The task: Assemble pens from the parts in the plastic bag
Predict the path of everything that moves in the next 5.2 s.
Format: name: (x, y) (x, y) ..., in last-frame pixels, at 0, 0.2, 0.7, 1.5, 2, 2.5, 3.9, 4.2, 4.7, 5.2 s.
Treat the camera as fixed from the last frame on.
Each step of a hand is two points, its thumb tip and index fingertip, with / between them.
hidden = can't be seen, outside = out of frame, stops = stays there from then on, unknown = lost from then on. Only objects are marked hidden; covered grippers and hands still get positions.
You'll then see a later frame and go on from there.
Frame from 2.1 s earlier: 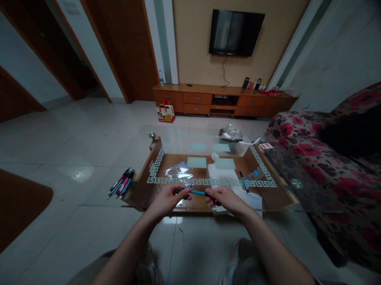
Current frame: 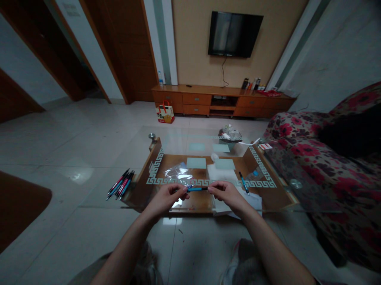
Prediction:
blue pen barrel: (194, 189) (194, 190) (194, 188) (189, 183) (189, 183) (189, 183) (195, 194) stops
black pen grip sleeve: (205, 188) (205, 187) (205, 184) (199, 177) (199, 176) (199, 176) (206, 194) stops
right hand: (209, 189)/(209, 190) (211, 188)/(209, 184) (215, 181)/(213, 180) (216, 188)/(213, 185) (216, 189)/(212, 186) (217, 191)/(212, 184) (207, 189)/(208, 204) stops

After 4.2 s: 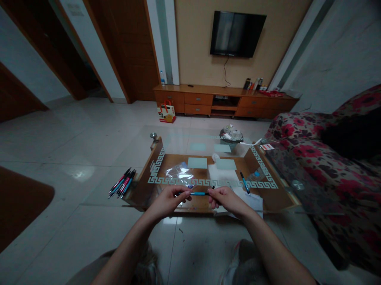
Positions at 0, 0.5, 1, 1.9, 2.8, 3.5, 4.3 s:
left hand: (191, 192)/(192, 197) (191, 193)/(193, 198) (190, 192)/(191, 201) (193, 198)/(195, 194) (193, 195)/(193, 207) (192, 193)/(192, 203) (191, 192)/(191, 202)
right hand: (209, 189)/(209, 203) (208, 189)/(209, 202) (208, 191)/(210, 204) (207, 196)/(207, 198) (206, 200)/(207, 196) (207, 193)/(208, 198) (209, 191)/(209, 193)

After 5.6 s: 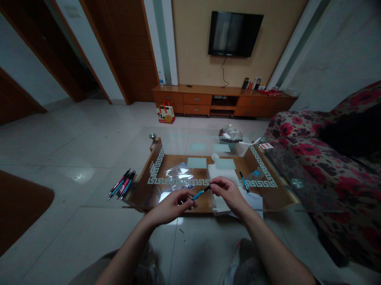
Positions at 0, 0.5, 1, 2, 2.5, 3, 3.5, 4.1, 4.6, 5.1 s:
black pen grip sleeve: (207, 188) (211, 184) (217, 179) (215, 187) stops
left hand: (195, 202)/(197, 200) (193, 200)/(196, 198) (192, 200)/(195, 197) (190, 197)/(192, 194) (190, 197)/(192, 194) (191, 197)/(193, 193) (192, 200)/(194, 198) stops
right hand: (212, 186)/(211, 184) (216, 181)/(215, 181) (223, 176)/(221, 177) (218, 188)/(215, 185) (218, 189)/(215, 186) (217, 186)/(216, 180) (210, 192)/(209, 188) (209, 193)/(211, 191) (211, 189)/(215, 184) (211, 188)/(215, 187)

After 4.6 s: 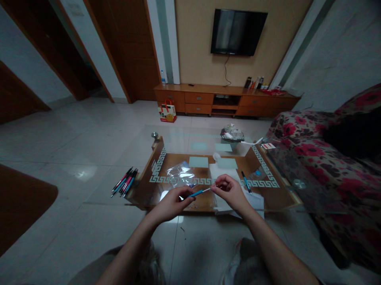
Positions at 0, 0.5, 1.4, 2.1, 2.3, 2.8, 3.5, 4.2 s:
blue pen barrel: (196, 194) (196, 193) (198, 197) (197, 196) (197, 193) (193, 187) stops
thin pen ink refill: (206, 190) (206, 189) (207, 190) (206, 189) (204, 186) (199, 177) stops
left hand: (194, 199)/(196, 197) (194, 199)/(196, 197) (197, 203)/(198, 199) (197, 202)/(197, 199) (197, 200)/(197, 197) (194, 194)/(194, 190) (192, 192)/(193, 189) (192, 190)/(193, 187)
right hand: (213, 188)/(217, 184) (213, 187)/(217, 186) (215, 187)/(214, 181) (218, 182)/(218, 176) (222, 178)/(222, 174) (212, 194)/(209, 193) (209, 193)/(206, 192) (208, 191)/(207, 192)

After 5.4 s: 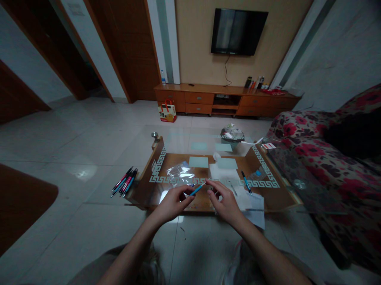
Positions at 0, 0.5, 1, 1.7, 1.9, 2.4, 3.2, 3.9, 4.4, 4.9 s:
blue pen barrel: (195, 191) (196, 191) (195, 191) (196, 192) (196, 192) (196, 191) (198, 196) (198, 200) (198, 200) (191, 179)
thin pen ink refill: (204, 184) (204, 185) (215, 177) (223, 180) (219, 181) (218, 180) hidden hidden hidden hidden
left hand: (194, 197)/(196, 194) (194, 198)/(196, 195) (194, 197)/(196, 194) (195, 197)/(197, 194) (194, 198)/(197, 194) (193, 197)/(197, 193) (194, 199)/(198, 190) (194, 201)/(197, 196) (193, 201)/(195, 199) (187, 185)/(184, 184)
right hand: (212, 191)/(205, 180) (212, 191)/(206, 179) (224, 179)/(222, 170) (225, 181)/(224, 178) (224, 182)/(220, 180) (222, 184)/(218, 179) (209, 188)/(204, 191) (204, 196)/(198, 197) (203, 200)/(197, 199) (208, 194)/(204, 189)

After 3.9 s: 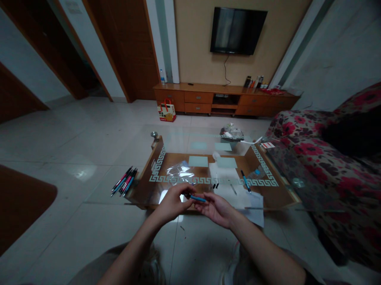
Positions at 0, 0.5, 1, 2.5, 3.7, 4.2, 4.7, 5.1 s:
blue pen barrel: (198, 199) (198, 199) (191, 178) (196, 188) (195, 187) (195, 185) (193, 188) (200, 189)
left hand: (194, 200)/(197, 194) (193, 200)/(195, 197) (187, 184)/(184, 183) (196, 189)/(195, 188) (189, 199)/(195, 189) (198, 203)/(199, 195) (195, 198)/(196, 194) (200, 198)/(198, 192)
right hand: (204, 195)/(198, 196) (202, 198)/(197, 197) (208, 193)/(204, 188) (224, 189)/(223, 187) (227, 187)/(225, 186) (224, 188)/(220, 188) (228, 191)/(223, 190) (227, 190)/(223, 191)

